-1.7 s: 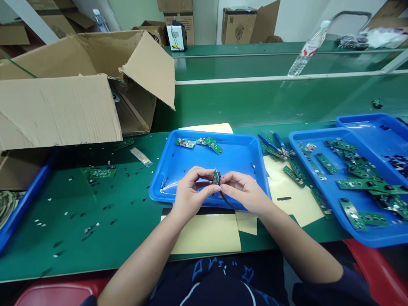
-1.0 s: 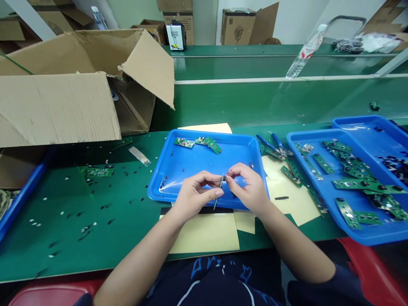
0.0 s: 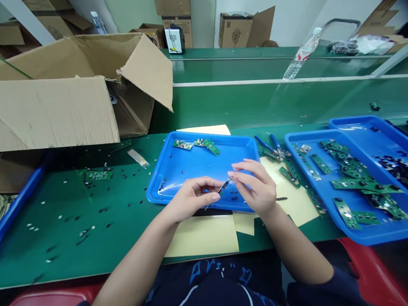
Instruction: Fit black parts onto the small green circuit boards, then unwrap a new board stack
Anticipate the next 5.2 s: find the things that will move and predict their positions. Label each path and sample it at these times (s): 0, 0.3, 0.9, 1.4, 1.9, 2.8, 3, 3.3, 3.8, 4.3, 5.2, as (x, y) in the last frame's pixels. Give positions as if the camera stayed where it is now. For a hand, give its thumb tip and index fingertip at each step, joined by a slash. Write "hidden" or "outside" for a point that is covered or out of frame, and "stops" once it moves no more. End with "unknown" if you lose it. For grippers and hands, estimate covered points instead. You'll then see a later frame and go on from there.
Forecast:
small green circuit board: (218, 193) (217, 187) (220, 191) (216, 182) (206, 173) hidden hidden hidden hidden hidden hidden
small green circuit board: (293, 170) (293, 170) (293, 170) (293, 170) (293, 170) (293, 170) (297, 172) (305, 176) (201, 182) (195, 183) (202, 187)
black adhesive strip: (227, 182) (225, 183) (227, 187) (231, 196) (217, 190) hidden hidden hidden (201, 171) (216, 181) (218, 189)
left hand: (223, 198)/(223, 189) (221, 195)/(221, 185) (214, 194)/(227, 192) (213, 187)/(219, 176) (210, 179)/(212, 166) (226, 190)/(228, 182) (226, 190)/(227, 182) (226, 190)/(228, 182) (208, 173)/(217, 170) (217, 185)/(212, 187) (217, 179)/(221, 195)
right hand: (235, 179)/(228, 178) (235, 188)/(225, 182) (236, 177)/(232, 184) (224, 185)/(229, 194) (222, 186)/(221, 184) (325, 165)/(344, 139) (296, 172)/(310, 146) (307, 173)/(322, 150) (217, 198)/(212, 178) (222, 184)/(215, 182) (224, 181)/(224, 183)

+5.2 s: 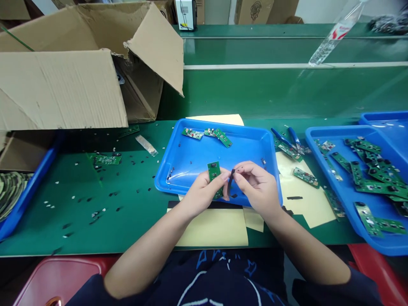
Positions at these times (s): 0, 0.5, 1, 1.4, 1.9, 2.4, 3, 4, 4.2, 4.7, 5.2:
small green circuit board: (215, 179) (221, 189) (222, 193) (223, 194) (223, 192) (226, 196) (221, 177) (228, 176) (221, 167) (229, 173) (234, 177)
black adhesive strip: (230, 182) (236, 189) (229, 180) (229, 178) (231, 174) (234, 178) (235, 161) (242, 166) (232, 179) (242, 189) (237, 177)
left hand: (230, 172)/(233, 189) (226, 178)/(233, 184) (229, 183)/(230, 196) (227, 180)/(227, 199) (225, 173)/(236, 191) (233, 179)/(237, 203) (222, 172)/(234, 179) (231, 182)/(237, 168) (224, 175)/(230, 156) (226, 178)/(234, 158) (235, 186)/(239, 172)
right hand: (237, 175)/(238, 177) (239, 180)/(239, 181) (234, 183)/(234, 188) (232, 182)/(234, 184) (237, 176)/(235, 179) (241, 178)/(236, 180) (250, 173)/(254, 158) (242, 181)/(239, 184) (243, 181)/(237, 180) (236, 181)/(239, 189) (236, 181)/(239, 181)

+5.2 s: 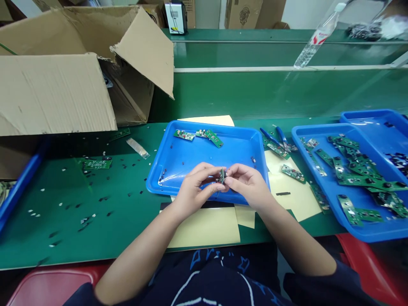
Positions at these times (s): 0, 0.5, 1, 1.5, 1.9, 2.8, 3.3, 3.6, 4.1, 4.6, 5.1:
small green circuit board: (221, 177) (221, 173) (222, 188) (224, 182) (218, 174) (221, 176) (223, 190) (293, 186) (379, 189) hidden hidden
black adhesive strip: (225, 177) (223, 173) (229, 170) (232, 165) (230, 172) (226, 177) (226, 157) (315, 158) hidden hidden hidden
yellow backing sheet with black strips: (201, 225) (201, 225) (201, 225) (201, 225) (201, 225) (201, 225) (201, 225) (201, 225) (201, 225) (201, 225) (205, 233)
left hand: (224, 185)/(227, 171) (222, 181)/(222, 165) (227, 188)/(226, 181) (226, 193)/(230, 177) (222, 181)/(223, 167) (224, 184)/(226, 170) (228, 183)/(233, 178) (223, 177)/(231, 174) (226, 175)/(231, 175) (158, 186)/(166, 184) (175, 225)/(164, 200)
right hand: (224, 180)/(228, 180) (222, 176)/(226, 176) (236, 168)/(234, 167) (232, 172)/(235, 175) (232, 182)/(231, 181) (223, 178)/(229, 185) (233, 175)/(230, 159) (304, 176)/(311, 161) (351, 182)/(358, 178) (275, 210)/(289, 217) (259, 217)/(259, 213)

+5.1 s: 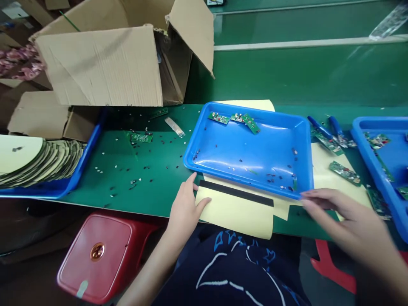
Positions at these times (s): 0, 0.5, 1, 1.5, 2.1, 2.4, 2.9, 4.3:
small green circuit board: (251, 124) (251, 124) (251, 124) (251, 124) (251, 124) (249, 123) (249, 131) (251, 155)
black adhesive strip: (236, 192) (223, 194) (231, 187) (374, 164) (301, 144) (289, 145) (274, 142) (272, 149)
yellow backing sheet with black strips: (235, 210) (245, 218) (236, 213) (202, 222) (223, 195) (226, 193) stops
left hand: (205, 198)/(196, 175) (215, 202)/(214, 198) (205, 199)/(204, 189) (171, 197)/(180, 193) (193, 172)/(192, 166) (247, 126)/(253, 126) (262, 130)/(259, 129) (272, 151)/(268, 145)
right hand: (300, 205)/(298, 201) (215, 198)/(211, 192) (240, 183)/(238, 173) outside (335, 117)/(344, 96) (315, 125)/(318, 108) (292, 141)/(303, 111) (283, 145)/(303, 118)

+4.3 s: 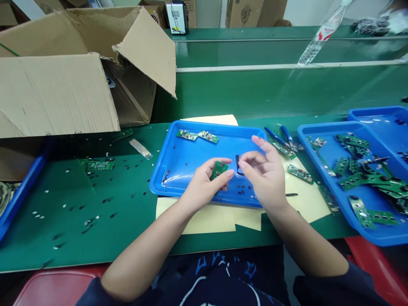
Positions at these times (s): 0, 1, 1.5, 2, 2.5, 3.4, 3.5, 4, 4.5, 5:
small green circuit board: (220, 173) (223, 181) (222, 182) (213, 160) (219, 170) (226, 174) (226, 174) (216, 163) (226, 169) (224, 183)
black adhesive strip: (238, 165) (239, 170) (235, 166) (245, 158) (247, 185) (239, 190) (239, 193) (234, 176) (233, 171) (241, 166)
left hand: (233, 171)/(232, 164) (228, 168)/(238, 169) (232, 167)/(234, 181) (216, 165)/(223, 150) (222, 177)/(237, 171) (232, 186)/(237, 167) (232, 184)/(236, 164) (225, 174)/(223, 154) (231, 181)/(232, 160) (231, 177)/(237, 169)
right hand: (242, 163)/(253, 139) (235, 172)/(236, 144) (243, 165)/(237, 144) (273, 159)/(304, 128) (252, 162)/(252, 138) (227, 182)/(222, 162) (227, 179)/(223, 159) (234, 175)/(231, 155) (231, 173)/(233, 152) (244, 169)/(246, 155)

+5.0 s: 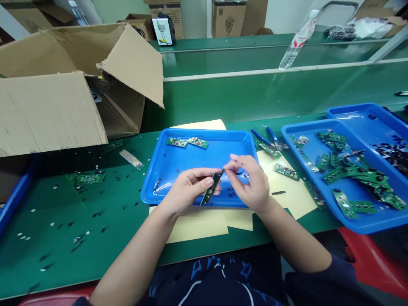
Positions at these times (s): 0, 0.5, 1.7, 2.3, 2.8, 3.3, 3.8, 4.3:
small green circuit board: (211, 189) (212, 180) (218, 176) hidden hidden hidden hidden hidden
small green circuit board: (198, 143) (198, 143) (198, 143) (198, 143) (198, 143) (201, 142) (211, 169) (198, 175)
black adhesive strip: (224, 171) (241, 173) (223, 178) (331, 141) (336, 168) (255, 175) (232, 162) (228, 178)
left hand: (216, 183)/(222, 174) (211, 184)/(223, 178) (215, 175)/(217, 164) (281, 170)/(286, 169) (264, 144)/(259, 149) (203, 145)/(206, 148) (219, 178)/(217, 173) (217, 178)/(211, 184)
right hand: (229, 173)/(227, 160) (262, 146)/(264, 127) (220, 185)/(212, 155) (371, 147)/(331, 111) (373, 157)/(342, 127) (260, 165)/(250, 144) (232, 168)/(233, 146) (220, 177)/(216, 155)

